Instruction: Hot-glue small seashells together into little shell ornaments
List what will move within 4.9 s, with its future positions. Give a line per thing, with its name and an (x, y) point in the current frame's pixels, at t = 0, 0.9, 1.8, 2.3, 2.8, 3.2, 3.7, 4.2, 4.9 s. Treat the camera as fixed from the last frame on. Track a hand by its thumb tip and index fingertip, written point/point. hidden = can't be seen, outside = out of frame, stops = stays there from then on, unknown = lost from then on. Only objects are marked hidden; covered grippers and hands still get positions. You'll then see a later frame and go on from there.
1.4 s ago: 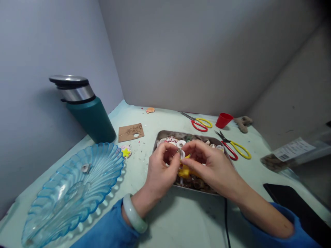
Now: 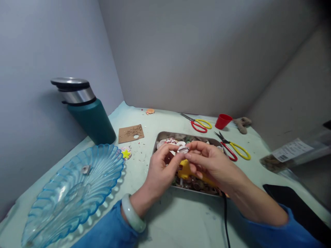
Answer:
left hand: (184, 154)/(183, 152) (183, 153)/(185, 146) (183, 152)/(183, 149) (186, 155)/(186, 148) (187, 156)/(187, 151) (188, 156)/(188, 152) (188, 156)/(188, 153) (183, 153)/(183, 145) (181, 152)/(183, 146)
right hand: (184, 154)/(184, 152) (186, 151)/(187, 151) (188, 152)/(187, 152) (189, 153)/(186, 154) (190, 154)/(185, 153) (190, 153)/(185, 154) (191, 153)/(185, 154) (191, 151)/(187, 147) (185, 153)/(184, 155)

